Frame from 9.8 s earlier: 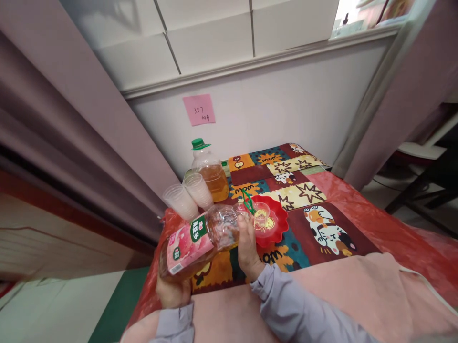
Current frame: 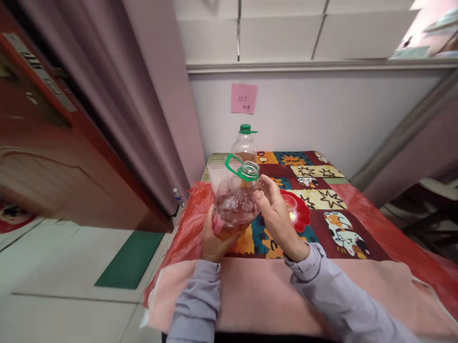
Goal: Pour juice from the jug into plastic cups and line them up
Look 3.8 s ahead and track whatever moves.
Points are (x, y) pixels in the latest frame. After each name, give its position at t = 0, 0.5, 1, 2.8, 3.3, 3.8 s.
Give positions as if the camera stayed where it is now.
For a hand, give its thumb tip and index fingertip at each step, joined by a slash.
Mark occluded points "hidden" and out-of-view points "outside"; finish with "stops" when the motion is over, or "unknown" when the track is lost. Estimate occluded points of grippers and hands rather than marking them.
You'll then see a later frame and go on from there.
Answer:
juice jug with pink label and green handle: (235, 201) (226, 203) (217, 205) (221, 203) (217, 206) (213, 206)
right hand: (258, 189)/(260, 177) (284, 208)/(288, 189) (283, 209)/(284, 192) (218, 226)/(241, 205) (284, 201)/(289, 188) (281, 207)/(283, 196)

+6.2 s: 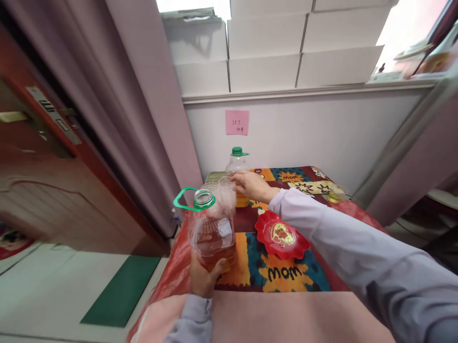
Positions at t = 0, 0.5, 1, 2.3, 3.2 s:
clear plastic cup: (228, 189) (228, 187) (247, 169) (281, 224) (281, 224)
right hand: (236, 188)/(231, 184) (232, 189)/(232, 193) (251, 173)/(254, 175) (302, 231)/(299, 227) (222, 258)/(237, 210)

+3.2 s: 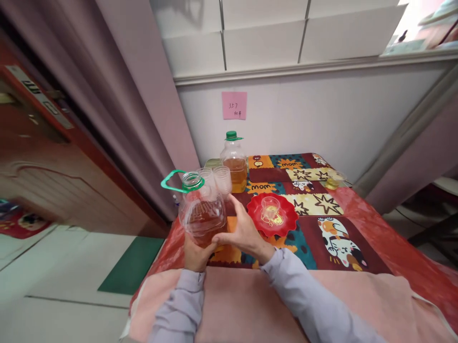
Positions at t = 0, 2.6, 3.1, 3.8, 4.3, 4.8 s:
juice jug with pink label and green handle: (203, 213) (227, 211) (222, 215) (213, 218) (217, 214) (218, 214)
left hand: (221, 235)/(202, 217) (192, 226)/(200, 223) (175, 228)/(201, 213) (164, 231)/(185, 215) (162, 235)/(187, 212) (166, 235)/(187, 212)
right hand: (210, 239)/(228, 195) (230, 228)/(246, 192) (226, 232)/(242, 193) (232, 221)/(244, 192) (240, 214)/(248, 195) (243, 210)/(249, 197)

